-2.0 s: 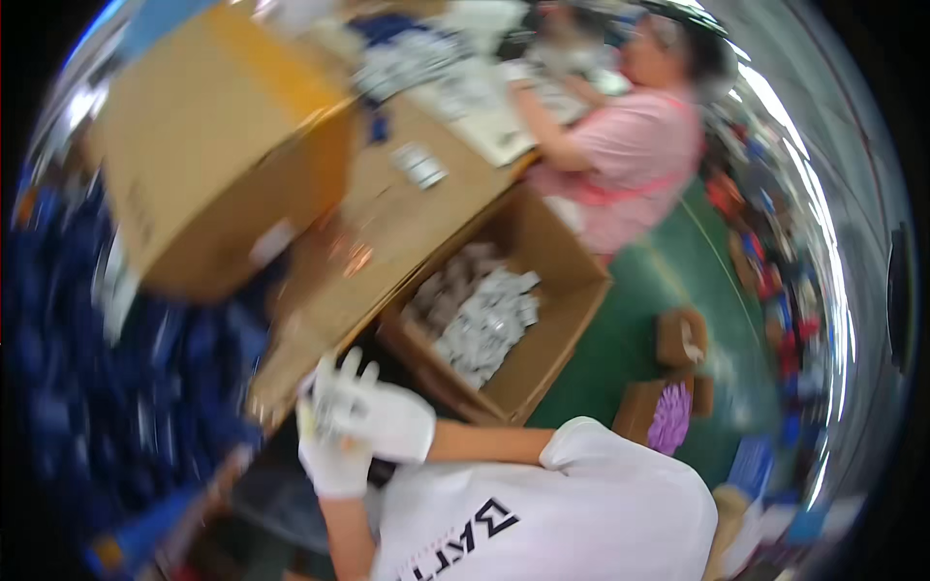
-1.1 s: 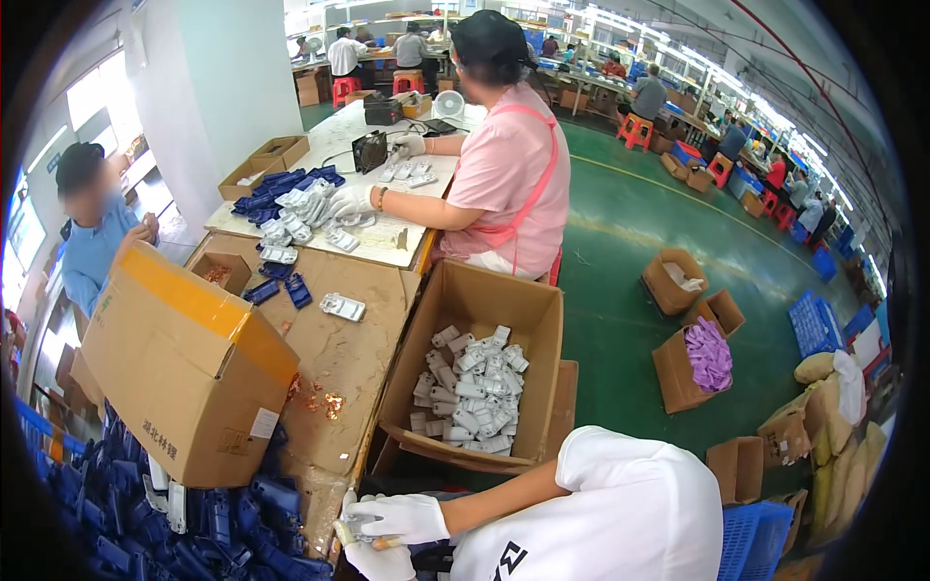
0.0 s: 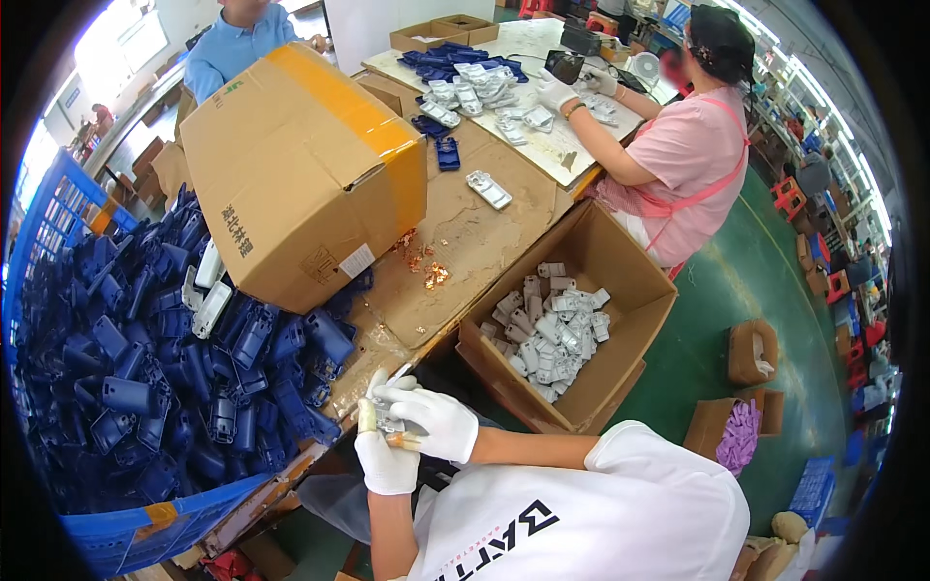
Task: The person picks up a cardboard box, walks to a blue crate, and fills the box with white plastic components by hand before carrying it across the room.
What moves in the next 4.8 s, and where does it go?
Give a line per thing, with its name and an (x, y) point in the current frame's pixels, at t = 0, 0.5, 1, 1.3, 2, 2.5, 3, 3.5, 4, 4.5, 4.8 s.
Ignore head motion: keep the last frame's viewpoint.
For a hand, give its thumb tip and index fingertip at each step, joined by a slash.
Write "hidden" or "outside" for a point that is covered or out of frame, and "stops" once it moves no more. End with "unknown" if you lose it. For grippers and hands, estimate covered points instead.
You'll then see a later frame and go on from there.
white plastic phone shell: (387, 415) (405, 431) (414, 428) (403, 414) (496, 158) (521, 158) stops
white plastic phone shell: hidden hidden hidden hidden hidden hidden (184, 340) (242, 352) (417, 567) (288, 552) (317, 513)
left hand: (359, 400)/(384, 373) (367, 407)/(405, 379) (372, 402)/(413, 376) (374, 388)/(404, 362) (363, 473)/(375, 456) (348, 472)/(354, 462) (200, 274)/(201, 268) (225, 346)/(221, 327) (404, 572)/(405, 568) (288, 553)/(282, 548) (307, 510)/(307, 506)
right hand: (394, 442)/(399, 416) (420, 453)/(412, 428) (435, 444)/(418, 421) (425, 437)/(408, 413) (496, 177)/(491, 161) (441, 244)/(438, 236) (444, 251)/(439, 247) (475, 253)/(471, 249) (476, 232)/(475, 226) (473, 224)/(468, 217) (489, 211)/(484, 202)

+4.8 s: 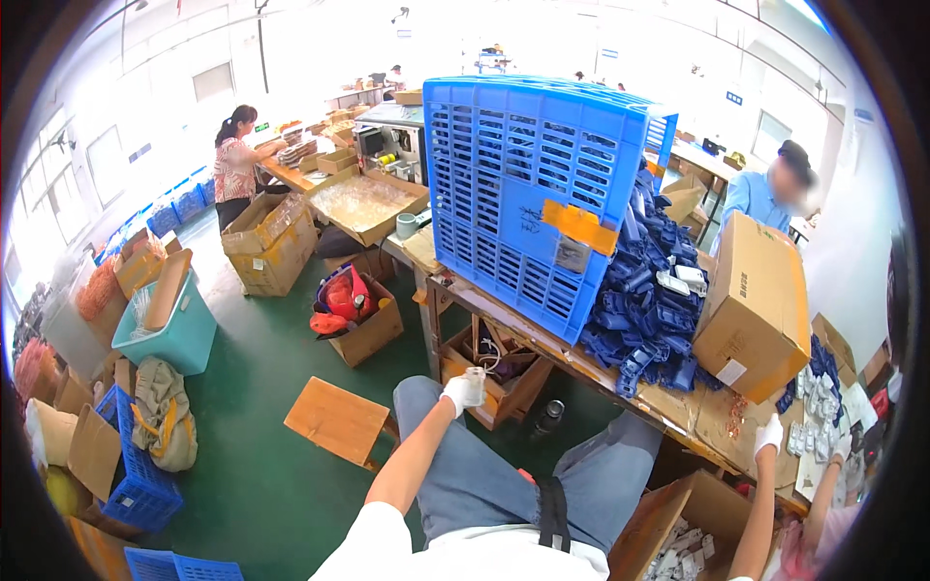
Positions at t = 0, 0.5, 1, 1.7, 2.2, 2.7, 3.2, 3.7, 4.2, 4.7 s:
white plastic phone shell: (474, 386) (521, 416) (514, 430) (521, 424) (514, 426) (508, 428) (512, 426) (510, 423) (518, 422) (519, 427)
left hand: (476, 377)/(482, 378) (527, 410)/(532, 408) (518, 430)/(524, 421) (521, 421)/(525, 415) (515, 421)/(519, 413) (509, 420)/(512, 414) (511, 413)/(512, 411) (507, 411)/(506, 408) (518, 409)/(523, 406) (514, 411)/(522, 414)
right hand: (765, 428)/(768, 423) (581, 431)/(577, 428) (518, 423)/(517, 420) (523, 417)/(523, 414) (515, 415)/(519, 412) (516, 419)/(515, 413) (516, 418)/(520, 418) (512, 416)/(517, 415) (518, 428)/(524, 405) (517, 437)/(524, 422)

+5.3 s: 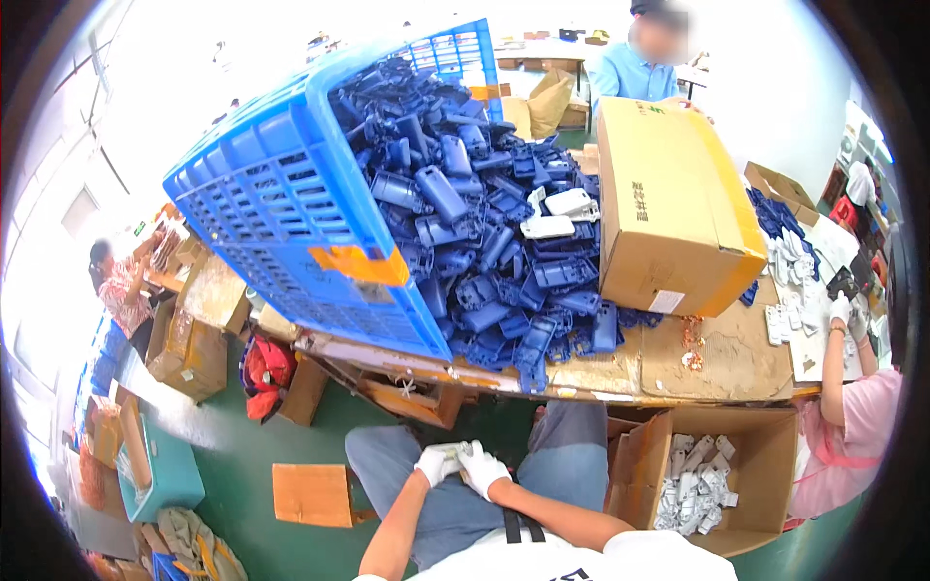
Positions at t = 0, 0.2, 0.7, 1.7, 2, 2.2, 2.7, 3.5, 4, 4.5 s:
large cardboard box with yellow tape: (674, 208) (674, 208) (674, 208) (674, 208) (674, 208) (674, 208) (677, 210) (648, 203) (667, 215) (671, 216)
white plastic phone shell: (458, 459) (469, 476) (472, 461) (737, 361) hidden hidden hidden hidden hidden hidden
left hand: (458, 452)/(466, 448) (468, 471)/(473, 464) (466, 452)/(475, 451) (561, 371)/(570, 360) (576, 313)/(567, 272) (589, 278)/(565, 233) (627, 212)/(602, 189) (574, 183)/(594, 194) (600, 189)/(612, 199) (602, 172)/(621, 187)
right hand: (467, 472)/(465, 457) (469, 481)/(467, 468) (473, 472)/(471, 458) (722, 374)/(735, 363) (727, 381)/(745, 358) (719, 345)/(744, 324) (759, 229)/(741, 219) (715, 192)/(712, 213) (752, 224)/(738, 236) (749, 198)/(751, 221)

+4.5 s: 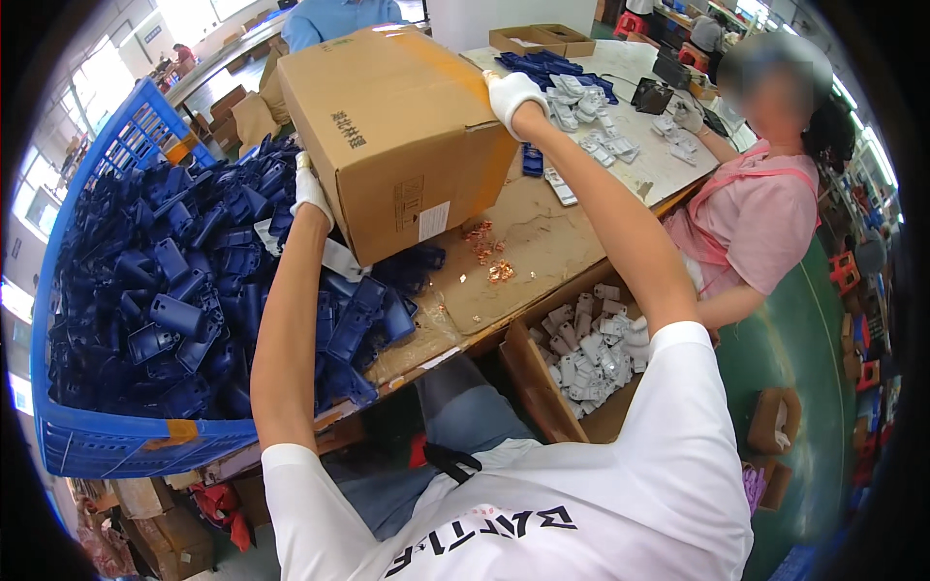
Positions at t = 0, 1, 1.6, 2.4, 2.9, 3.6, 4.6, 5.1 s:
large cardboard box with yellow tape: (400, 141) (351, 148) (345, 132) (327, 111) (318, 110) (253, 117) outside outside
left hand: (298, 153)/(329, 149) (258, 135)/(270, 152) (259, 110)/(247, 123) (239, 80)/(237, 81) (218, 77)/(217, 76) unknown
right hand: (480, 73)/(497, 93) (457, 121)/(460, 141) (456, 132)/(443, 139) (431, 127)/(418, 134) (421, 117)/(406, 128) (567, 26)/(519, 31) outside outside

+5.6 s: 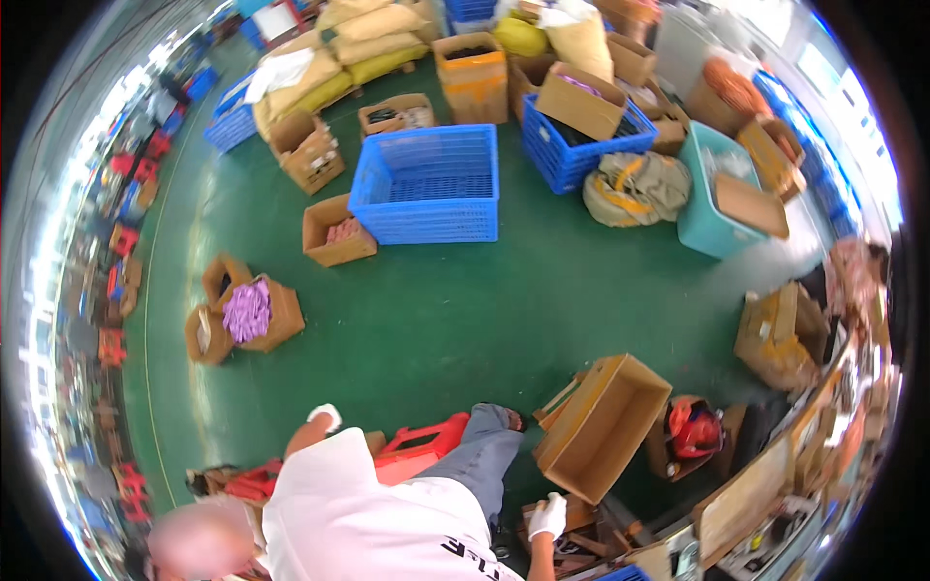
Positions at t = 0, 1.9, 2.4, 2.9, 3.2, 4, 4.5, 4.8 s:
large cardboard box with yellow tape: (603, 427) (603, 427) (603, 427) (603, 427) (603, 427) (468, 277) (325, 163) (265, 164)
left hand: (347, 424)/(340, 423) (249, 367)/(249, 375) (248, 223)/(257, 223) (360, 206)/(365, 213) (388, 222)/(390, 229) (227, 259)/(230, 264) (215, 242)/(218, 244) (207, 196)/(211, 200)
right hand: (542, 499)/(551, 494) (374, 260)/(377, 266) (347, 275)/(344, 284) (457, 395)/(475, 415) (561, 412)/(593, 423) (404, 306)/(409, 308) (293, 201)/(301, 199) (250, 180)/(254, 181)

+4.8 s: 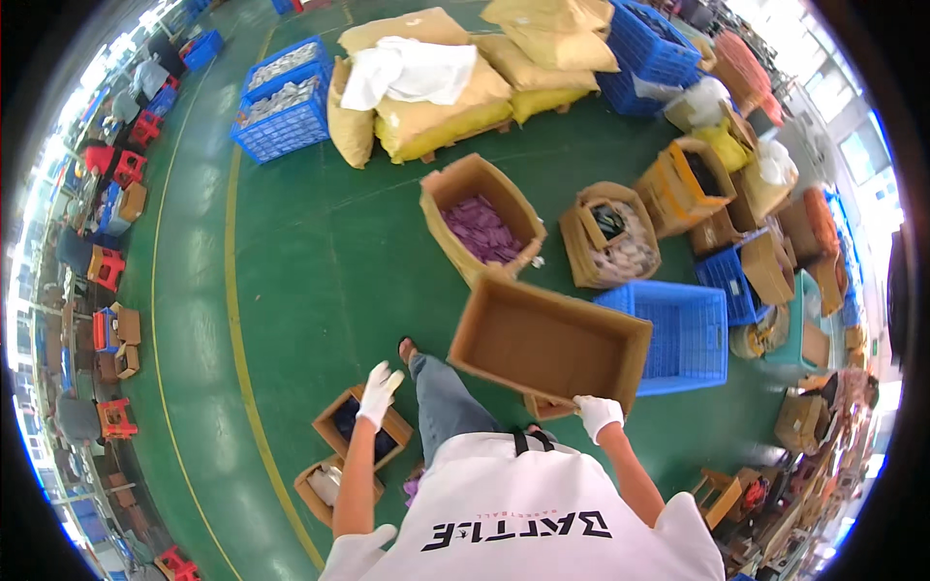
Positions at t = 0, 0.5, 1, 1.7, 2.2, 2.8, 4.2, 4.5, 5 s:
large cardboard box with yellow tape: (549, 346) (279, 253) (171, 199) (172, 155) (200, 135) (200, 134) (201, 138) stops
handful of white plastic covers: hidden hidden hidden hidden hidden (239, 123) (216, 121) (216, 121) hidden
handful of white plastic covers: hidden hidden hidden hidden hidden hidden (240, 127) (235, 119) (213, 119)
left hand: (391, 381)/(381, 371) (234, 303)/(237, 308) (140, 235)/(140, 244) (143, 169)/(140, 172) (177, 140)/(177, 142) (177, 140)/(177, 142) (175, 143)/(176, 144) (180, 146)/(180, 147) (181, 150)/(181, 151)
right hand: (577, 410)/(577, 407) (325, 260)/(326, 261) (201, 147)/(200, 129) (239, 113)/(253, 107) (240, 124)/(245, 130) (238, 119)/(238, 120) (239, 124)/(245, 126) (232, 120)/(235, 121) (207, 121)/(208, 122)

